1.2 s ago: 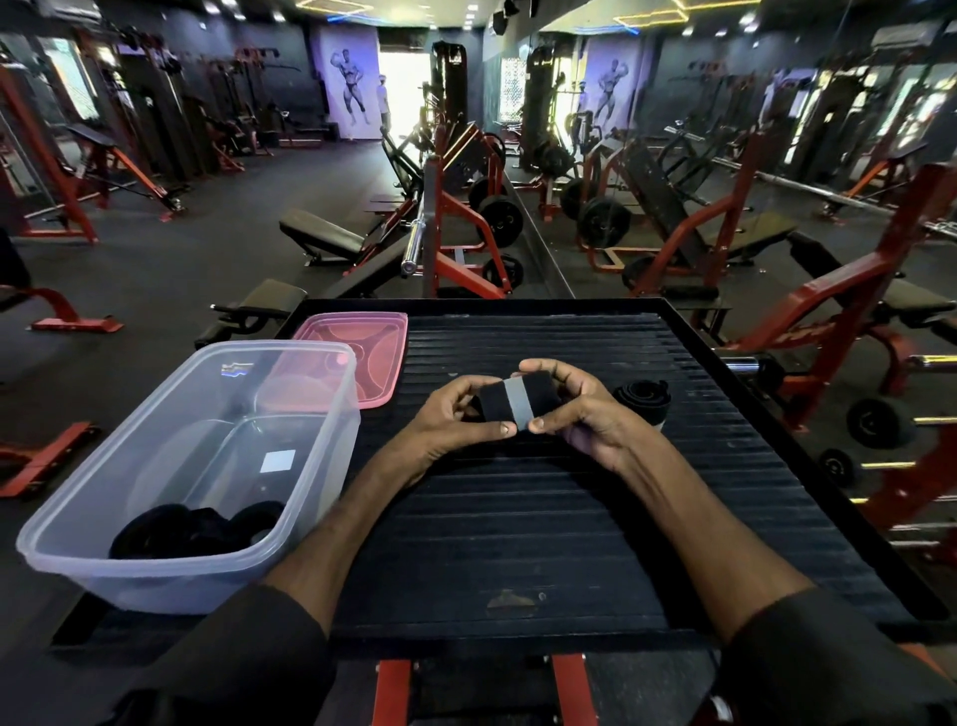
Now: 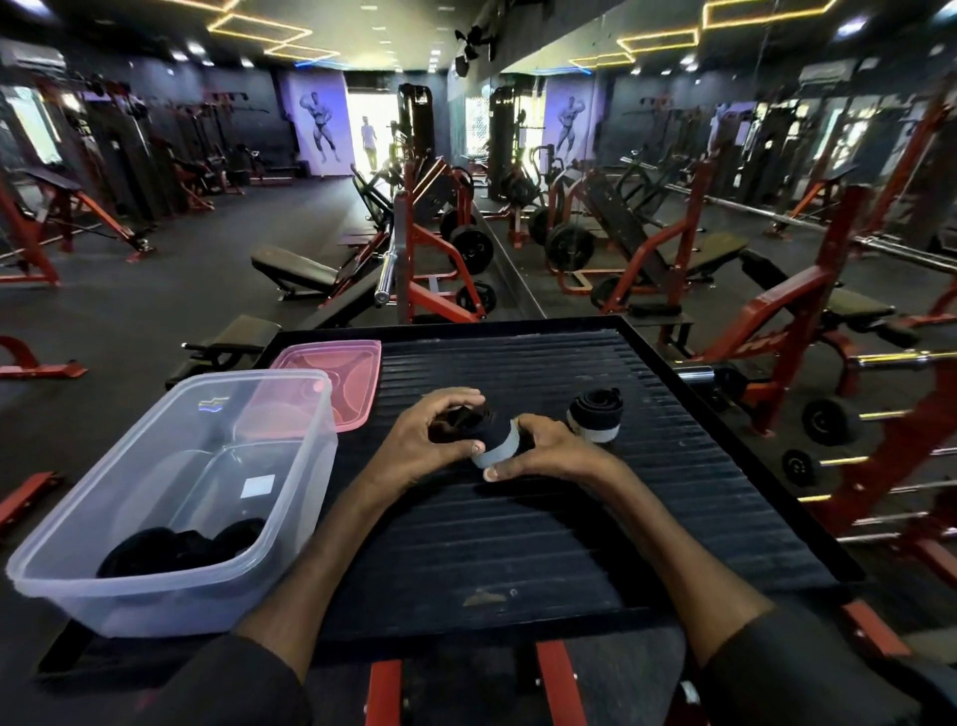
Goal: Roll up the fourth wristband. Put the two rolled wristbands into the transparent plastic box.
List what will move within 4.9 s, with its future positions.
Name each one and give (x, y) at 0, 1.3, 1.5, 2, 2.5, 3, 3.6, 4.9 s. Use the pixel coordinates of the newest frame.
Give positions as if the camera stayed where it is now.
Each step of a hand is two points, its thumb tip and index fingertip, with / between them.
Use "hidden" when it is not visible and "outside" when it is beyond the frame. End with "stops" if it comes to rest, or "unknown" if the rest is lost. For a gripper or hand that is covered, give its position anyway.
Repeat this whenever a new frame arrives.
black rolled wristband with grey strap: (480, 433) (516, 461) (514, 462) (516, 455) (505, 440) (281, 357) (158, 487) (426, 439)
black rolled wristband with grey strap: (595, 415) (590, 410) (592, 412) (599, 421) (564, 427) (374, 345) (245, 468) (516, 428)
transparent plastic box: (187, 497) (187, 497) (187, 497) (187, 497) (187, 497) (187, 497) (187, 497) (463, 416)
left hand: (481, 449)/(483, 404) (523, 486)/(504, 441) (524, 486)/(503, 444) (531, 483)/(514, 439) (520, 461)/(490, 419) (316, 360)/(289, 325) (194, 498)/(168, 458) (418, 369)/(416, 372)
right hand: (479, 476)/(492, 443) (571, 429)/(592, 383) (572, 435)/(591, 392) (573, 452)/(596, 422) (537, 458)/(553, 419) (370, 377)/(374, 345) (269, 489)/(250, 446) (524, 368)/(542, 368)

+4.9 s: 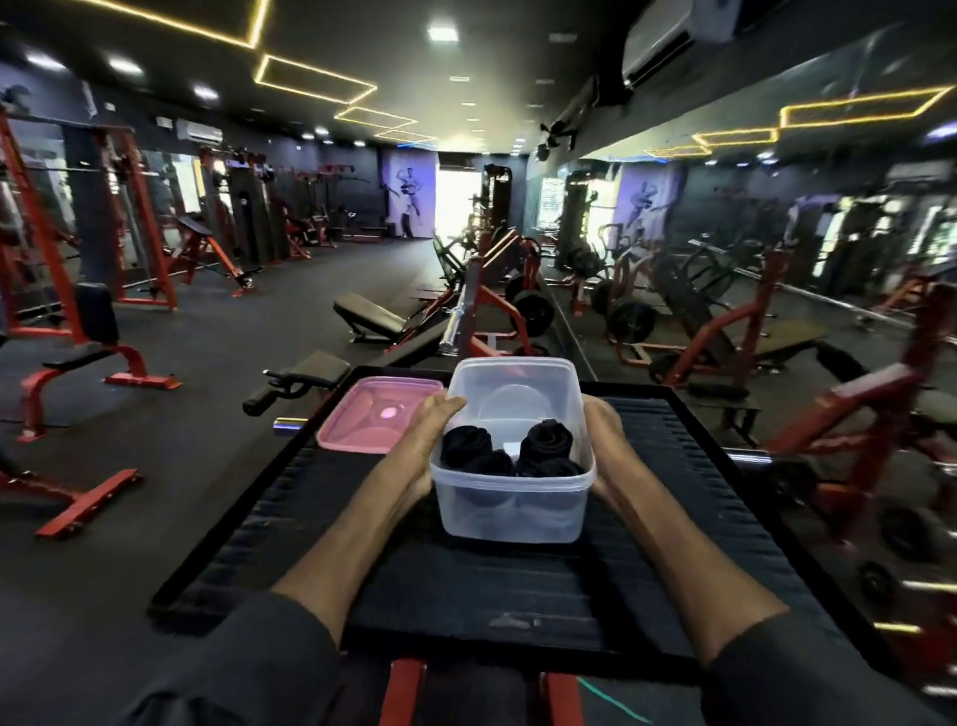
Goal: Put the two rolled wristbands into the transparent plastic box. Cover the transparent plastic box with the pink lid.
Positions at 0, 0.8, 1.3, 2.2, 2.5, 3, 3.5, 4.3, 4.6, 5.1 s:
transparent plastic box: (513, 449) (544, 492) stops
pink plastic lid: (381, 413) (375, 414) (376, 411) (400, 351) (490, 323) (567, 406) (558, 433) (556, 428) (556, 414) (554, 433)
left hand: (479, 405)/(476, 408) (338, 416)/(342, 403) (323, 432)/(327, 419) (356, 326)/(350, 337) (434, 298)/(449, 304) (519, 390)/(520, 382) (522, 411)/(502, 410) (523, 405)/(510, 404) (516, 399)/(503, 401) (520, 408)/(503, 416)
right hand: (571, 418)/(587, 419) (380, 444)/(379, 413) (379, 455)/(385, 442) (463, 264)/(455, 238) (534, 299)/(542, 290) (601, 386)/(602, 384) (583, 414)/(593, 413) (579, 407)/(582, 394) (583, 405)/(588, 401) (575, 404)/(596, 398)

